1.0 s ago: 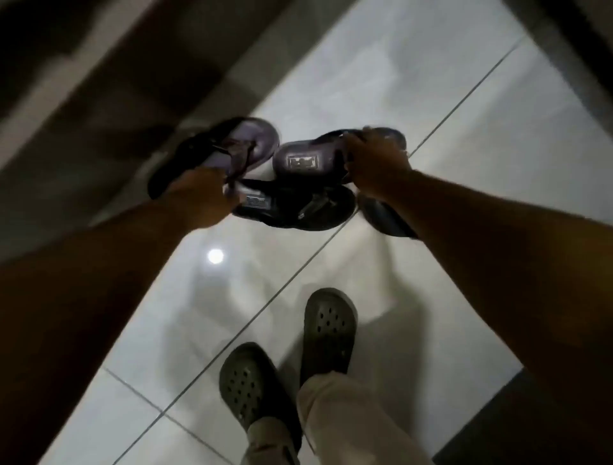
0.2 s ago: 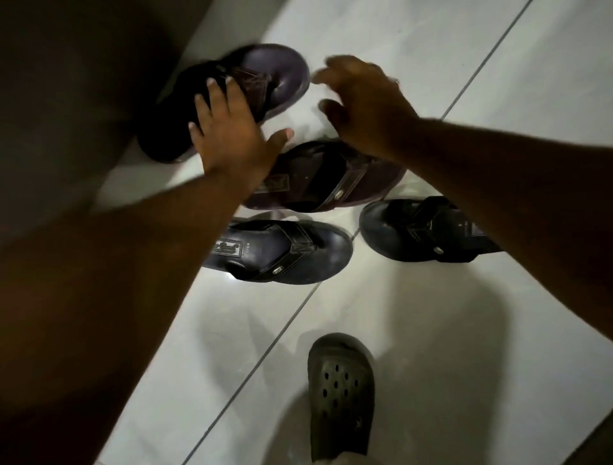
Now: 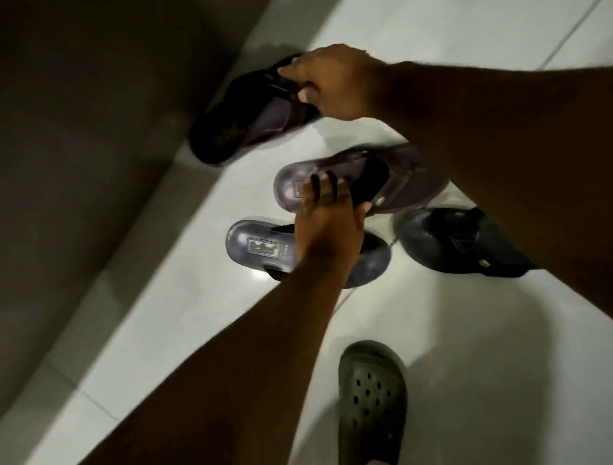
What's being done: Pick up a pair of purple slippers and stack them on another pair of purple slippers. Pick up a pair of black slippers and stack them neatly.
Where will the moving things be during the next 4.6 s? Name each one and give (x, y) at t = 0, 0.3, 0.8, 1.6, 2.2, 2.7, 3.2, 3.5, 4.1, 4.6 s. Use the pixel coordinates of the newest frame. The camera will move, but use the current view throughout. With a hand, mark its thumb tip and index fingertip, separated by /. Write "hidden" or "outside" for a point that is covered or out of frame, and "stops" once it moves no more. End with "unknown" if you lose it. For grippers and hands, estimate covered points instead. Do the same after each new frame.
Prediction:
purple flip-flop slipper: (263, 107) (276, 106) (396, 76) (416, 92) (389, 124) (391, 135) stops
purple flip-flop slipper: (359, 180) (349, 181) (372, 166) (378, 152) (353, 181) stops
black flip-flop slipper: (302, 253) (302, 253) (302, 253) (302, 253) (302, 253) (287, 262) (226, 342) (222, 354) (251, 312) (253, 295)
black flip-flop slipper: (474, 244) (474, 244) (474, 244) (474, 244) (474, 244) (468, 281) (357, 351) (282, 346) (264, 266) (268, 266)
left hand: (364, 202)/(337, 175) (352, 208)/(327, 188) (350, 194)/(335, 161) (365, 186)/(358, 138) (339, 210)/(322, 154) (296, 290)/(279, 252) (234, 370)/(223, 335) (229, 380)/(221, 355) (255, 334)/(250, 299) (259, 319)/(254, 282)
right hand: (304, 91)/(284, 66) (306, 120)/(302, 108) (421, 106)/(416, 91) (432, 137)/(424, 132) (405, 177)/(422, 130) (429, 285)/(461, 261) (336, 365)/(356, 327) (314, 362)/(306, 332) (293, 285)/(304, 252) (297, 287)/(296, 247)

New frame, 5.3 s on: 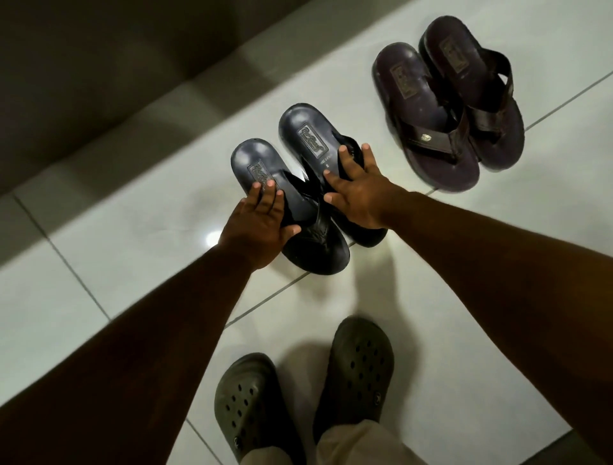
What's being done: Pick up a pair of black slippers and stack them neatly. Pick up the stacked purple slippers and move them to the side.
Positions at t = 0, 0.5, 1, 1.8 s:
black flip-flop slipper: (290, 206) (192, 260) (207, 264) (205, 230)
black flip-flop slipper: (332, 175) (235, 236) (245, 230) (262, 206)
left hand: (293, 229)/(274, 193) (195, 282)/(182, 242) (213, 285)/(202, 246) (398, 164)/(375, 117)
right hand: (327, 197)/(326, 170) (229, 260)/(237, 228) (240, 251)/(245, 222) (471, 110)/(475, 79)

